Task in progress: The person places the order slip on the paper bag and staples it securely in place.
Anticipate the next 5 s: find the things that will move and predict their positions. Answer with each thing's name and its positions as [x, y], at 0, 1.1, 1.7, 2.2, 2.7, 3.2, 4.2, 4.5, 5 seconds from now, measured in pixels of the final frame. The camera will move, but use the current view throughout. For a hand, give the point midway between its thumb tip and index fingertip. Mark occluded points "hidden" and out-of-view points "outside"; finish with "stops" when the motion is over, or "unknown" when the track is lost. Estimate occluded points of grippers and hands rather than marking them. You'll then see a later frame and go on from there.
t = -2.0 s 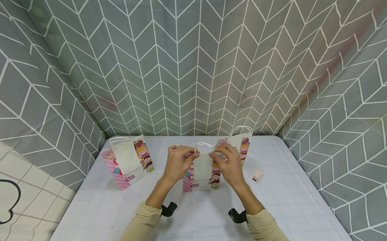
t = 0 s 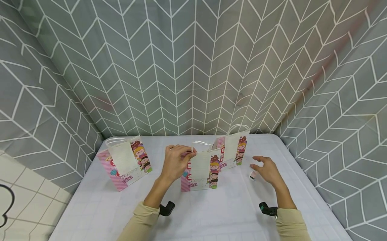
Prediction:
small pink stapler: [254, 175] [253, 174] [250, 164] [241, 133] [204, 142] [202, 146] stops
right hand: [252, 163] [251, 172] [246, 163] [237, 132] [201, 142] [198, 148] stops

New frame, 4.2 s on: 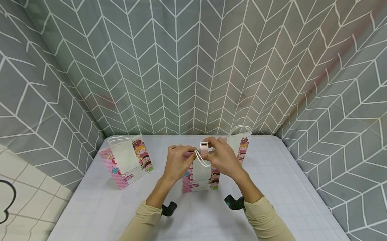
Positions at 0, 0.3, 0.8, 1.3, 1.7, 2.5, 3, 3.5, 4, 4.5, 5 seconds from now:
small pink stapler: [204, 148] [204, 148] [204, 148] [204, 148] [204, 148] [203, 148] [203, 149] [204, 148] [207, 144] [211, 141] [218, 138]
left hand: [196, 154] [197, 154] [202, 155] [202, 155] [201, 155] [200, 155] [202, 157] [199, 156] [193, 154] [189, 162] [185, 164]
right hand: [200, 151] [200, 151] [201, 150] [201, 150] [201, 150] [201, 150] [201, 151] [200, 151] [203, 146] [207, 142] [214, 139]

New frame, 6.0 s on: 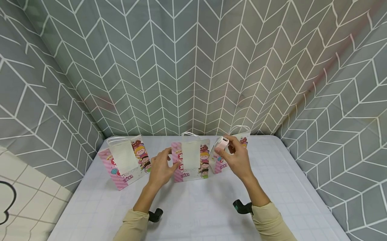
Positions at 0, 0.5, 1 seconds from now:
small pink stapler: [222, 145] [219, 151] [223, 153]
right hand: [219, 145] [216, 152] [219, 155]

